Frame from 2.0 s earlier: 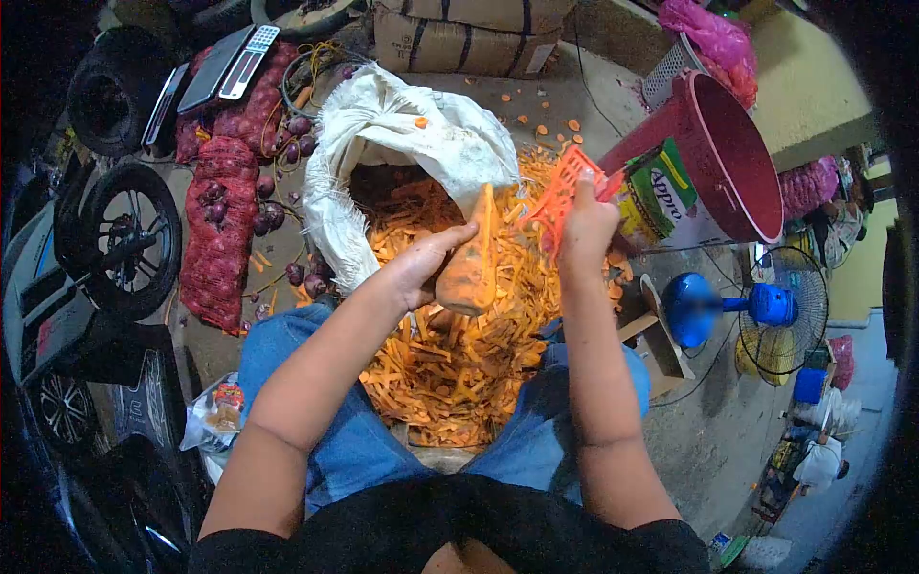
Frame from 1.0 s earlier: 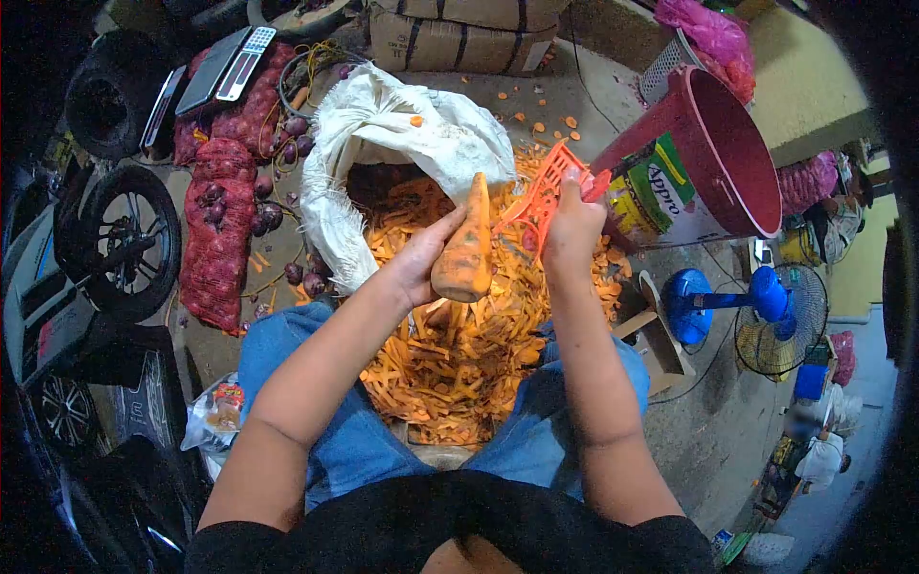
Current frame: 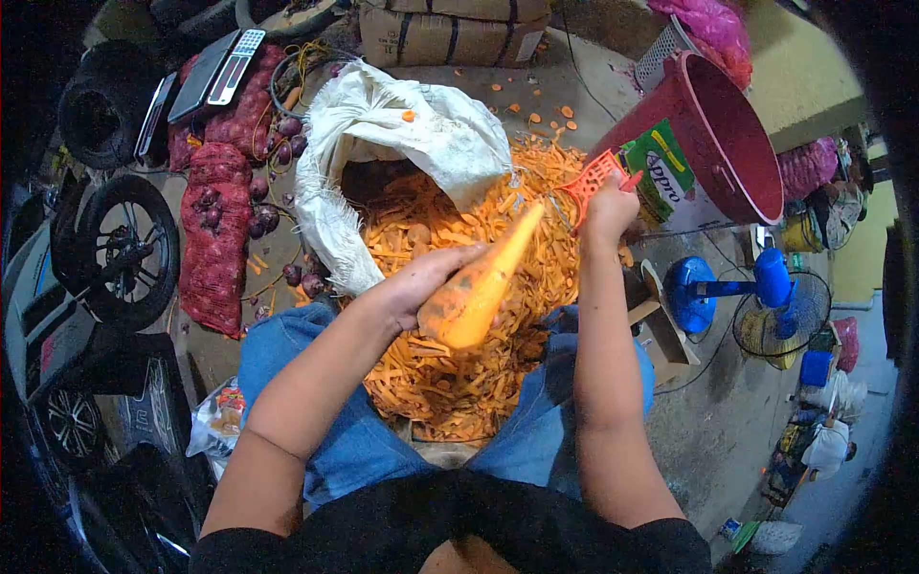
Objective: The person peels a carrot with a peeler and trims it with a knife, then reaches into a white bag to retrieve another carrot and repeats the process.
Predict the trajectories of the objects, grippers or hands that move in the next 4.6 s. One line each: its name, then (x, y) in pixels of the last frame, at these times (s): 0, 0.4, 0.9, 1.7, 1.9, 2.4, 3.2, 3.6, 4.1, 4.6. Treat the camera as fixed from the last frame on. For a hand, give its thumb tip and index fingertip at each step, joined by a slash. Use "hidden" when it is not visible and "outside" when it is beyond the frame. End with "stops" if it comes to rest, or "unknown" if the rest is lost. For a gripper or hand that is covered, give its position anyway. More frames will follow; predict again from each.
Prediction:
large tapered carrot: (480, 287) (453, 258) (447, 250) (462, 246) (482, 283) (453, 261) (478, 289) (450, 268) (461, 254) (487, 296)
orange plastic peeler: (589, 187) (534, 181) (518, 191) (486, 220) (573, 177) (485, 221) (572, 180) (473, 233) (536, 187) (577, 181)
red-handled knife: (635, 179) (587, 160) (568, 169) (550, 176) (613, 174) (540, 176) (613, 178) (535, 186) (597, 167) (625, 171)
left hand: (481, 250)/(503, 269) (445, 217)/(471, 236) (441, 211)/(467, 226) (458, 208)/(486, 220) (482, 241)/(505, 259) (459, 217)/(486, 230) (483, 251)/(501, 276) (457, 220)/(485, 236) (460, 222)/(487, 244) (490, 256)/(506, 276)
right hand: (612, 168)/(605, 178) (562, 153)/(556, 159) (550, 159)/(546, 169) (519, 176)/(508, 185) (597, 163)/(591, 175) (520, 174)/(515, 185) (599, 165)/(590, 180) (509, 184)/(505, 194) (564, 161)/(555, 177) (601, 161)/(595, 171)

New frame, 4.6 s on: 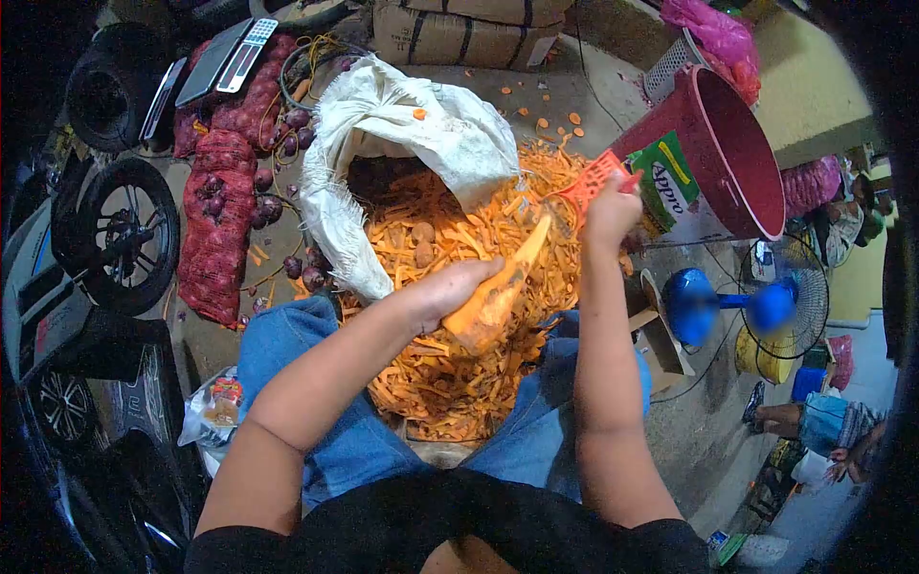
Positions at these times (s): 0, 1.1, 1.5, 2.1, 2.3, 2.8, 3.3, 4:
large tapered carrot: (492, 297) (490, 291) (458, 247) (480, 247) (501, 286) (473, 266) (470, 255) (488, 276)
orange plastic peeler: (586, 188) (555, 188) (588, 189) (506, 215) (605, 187) (495, 224) (561, 186) (611, 190)
red-handled knife: (633, 181) (595, 182) (658, 179) (562, 183) (650, 194) (549, 183) (620, 173) (657, 193)
left hand: (498, 258)/(512, 278) (485, 252)/(506, 270) (452, 218)/(473, 233) (478, 229)/(501, 245) (493, 254)/(512, 273) (470, 223)/(495, 238) (465, 228)/(490, 244) (486, 251)/(505, 271)
right hand: (610, 170)/(604, 179) (582, 173)/(575, 182) (619, 162)/(603, 172) (554, 178)/(546, 186) (632, 180)/(623, 187) (527, 186)/(517, 195) (590, 164)/(576, 177) (635, 179)/(623, 188)

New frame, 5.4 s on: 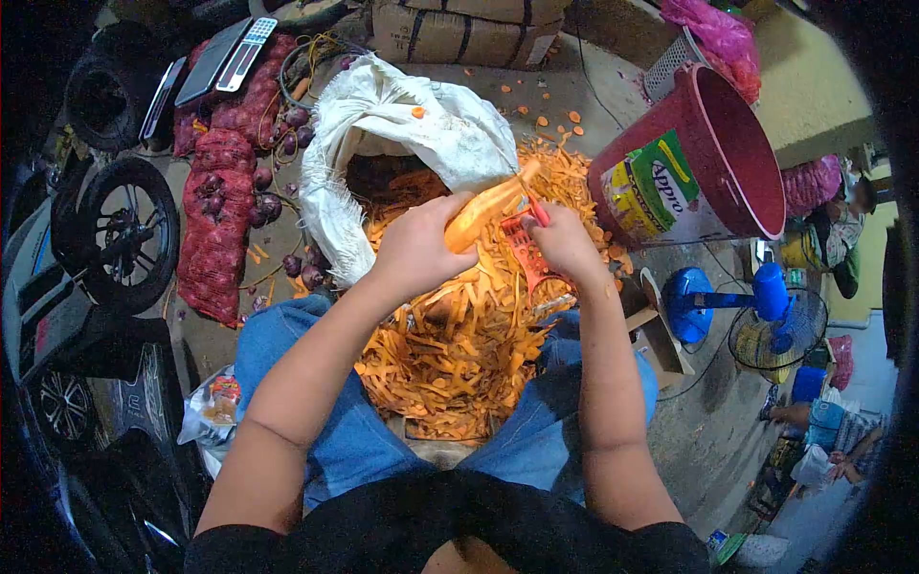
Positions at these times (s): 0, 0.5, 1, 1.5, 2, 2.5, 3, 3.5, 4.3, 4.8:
large tapered carrot: (484, 210) (442, 230) (441, 221) (457, 202) (450, 201) (473, 225) (463, 211) (470, 201) (523, 284) (467, 205)
orange plastic peeler: (528, 254) (522, 227) (522, 213) (504, 244) (492, 284) (512, 269) (512, 261) (508, 266) (525, 230) (547, 245)
red-handled knife: (531, 201) (554, 174) (580, 165) (526, 192) (500, 199) (529, 180) (513, 195) (505, 216) (532, 198) (587, 177)
left hand: (474, 247)/(469, 195) (439, 196)/(467, 208) (438, 192)/(466, 202) (461, 209)/(464, 180) (445, 186)/(459, 172) (445, 230)/(451, 198) (455, 249)/(451, 207) (463, 232)/(455, 192) (500, 295)/(522, 240) (450, 230)/(450, 192)
right hand: (530, 226)/(531, 228) (526, 193)/(522, 202) (544, 168)/(531, 179) (512, 207)/(507, 206) (476, 222)/(468, 216) (499, 202)/(489, 201) (512, 220)/(517, 207) (512, 238)/(522, 225) (523, 227)/(524, 228) (543, 192)/(526, 195)

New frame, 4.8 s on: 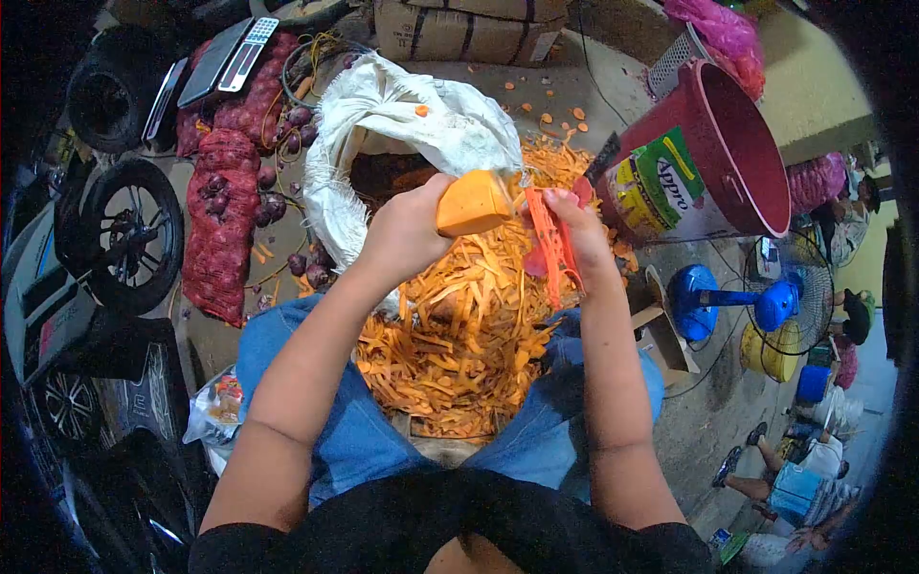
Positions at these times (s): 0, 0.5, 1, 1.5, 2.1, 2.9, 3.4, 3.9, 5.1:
large tapered carrot: (471, 204) (475, 218) (471, 215) (474, 219) (471, 210) (430, 213) (456, 216) (470, 244) hidden
orange plastic peeler: (551, 244) (543, 248) (535, 234) (522, 261) (508, 263) (560, 238) (585, 236) (633, 218) (687, 223)
red-handled knife: (592, 175) (582, 181) (546, 193) (508, 216) (519, 193) (612, 176) (640, 181) (690, 208) (733, 236)
left hand: (454, 229)/(454, 191) (442, 227)/(453, 204) (461, 252)/(472, 205) (464, 250)/(471, 204) (478, 245)/(471, 189) (409, 177)/(462, 208) (428, 178)/(479, 209) (460, 268)/(469, 222) (523, 548)/(540, 553)
right hand: (547, 190)/(530, 194) (550, 197)/(530, 200) (546, 199)/(551, 200) (510, 240)/(526, 227) (507, 222)/(505, 229) (569, 189)/(563, 194) (599, 192)/(590, 195) (657, 190)/(646, 184) (713, 208)/(700, 206)

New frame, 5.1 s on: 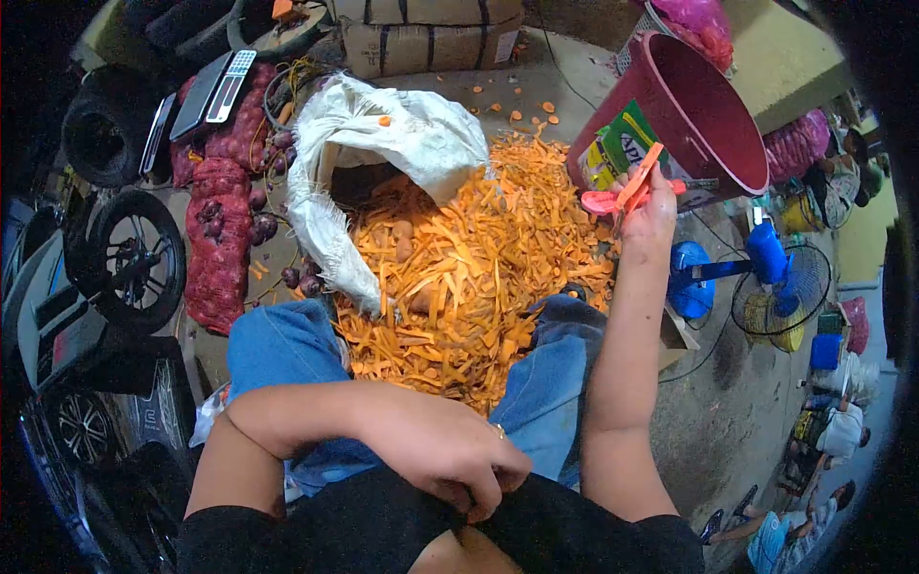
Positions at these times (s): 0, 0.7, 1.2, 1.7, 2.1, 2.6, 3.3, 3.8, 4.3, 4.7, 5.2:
orange plastic peeler: (636, 182) (607, 165) (585, 162) (582, 163) (576, 162) (577, 165) (572, 172) (567, 173) (561, 177) (552, 178) (524, 176)
red-handled knife: (686, 187) (662, 162) (639, 150) (636, 145) (629, 143) (632, 144) (628, 142) (625, 140) (616, 139) (591, 134) (558, 128)
left hand: (462, 507)/(483, 515) (414, 520)/(449, 532) outside outside outside outside (435, 536)/(440, 522) (424, 532)/(434, 514) (375, 218)/(375, 226) (359, 199)/(352, 201) (363, 168)/(354, 154)
right hand: (660, 162)/(646, 162) (624, 145)/(614, 141) (600, 138)/(589, 137) (598, 132)/(586, 135) (592, 138)/(580, 135) (595, 135)/(582, 136) (590, 140)/(580, 136) (583, 138)/(574, 138) (576, 141)/(568, 140) (559, 141)/(553, 139) (534, 138)/(529, 141)

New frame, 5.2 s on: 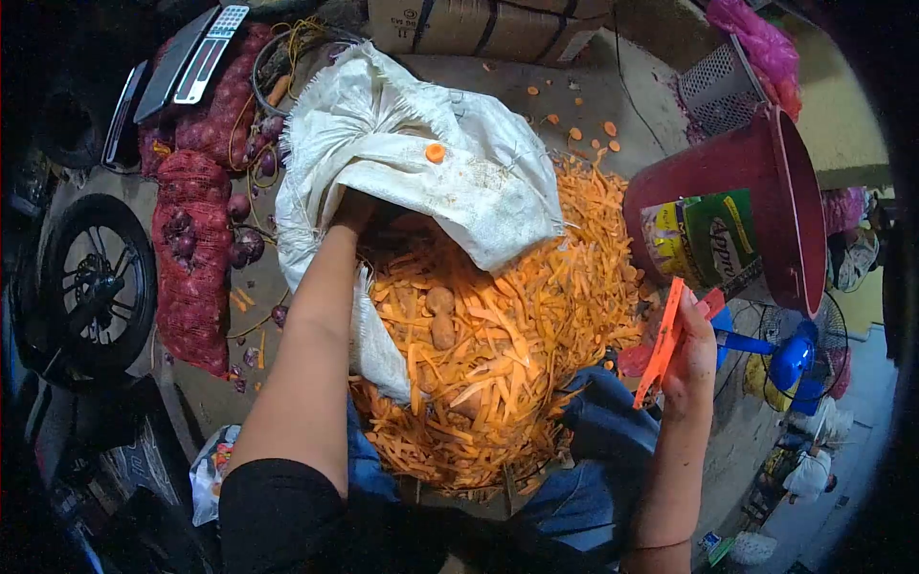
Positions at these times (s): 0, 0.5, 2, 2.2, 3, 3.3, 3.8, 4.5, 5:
orange plastic peeler: (661, 342) (635, 289) (623, 427) (646, 411) (611, 410) (692, 313) (604, 392) (698, 326) (602, 442)
red-handled knife: (724, 293) (698, 241) (701, 385) (724, 375) (702, 358) (734, 310) (685, 352) (745, 326) (700, 395)
stubby carrot: hidden hidden (567, 511) (556, 465) (573, 439) (599, 486) (555, 447) (590, 469) (553, 437)
left hand: (383, 190)/(371, 167) (384, 187)/(373, 162) (504, 514)/(555, 494) (561, 464)/(587, 406) (594, 388)/(615, 388) (616, 462)/(626, 454) (573, 404)/(593, 408) (595, 445)/(606, 431) (574, 378)/(595, 375)
right hand: (688, 290)/(677, 284) (661, 243)/(646, 240) (660, 387)/(641, 386) (687, 372)/(666, 375) (677, 365)/(647, 372) (722, 302)/(707, 307) (683, 347)/(659, 349) (738, 315)/(716, 320) (678, 398)/(652, 399)

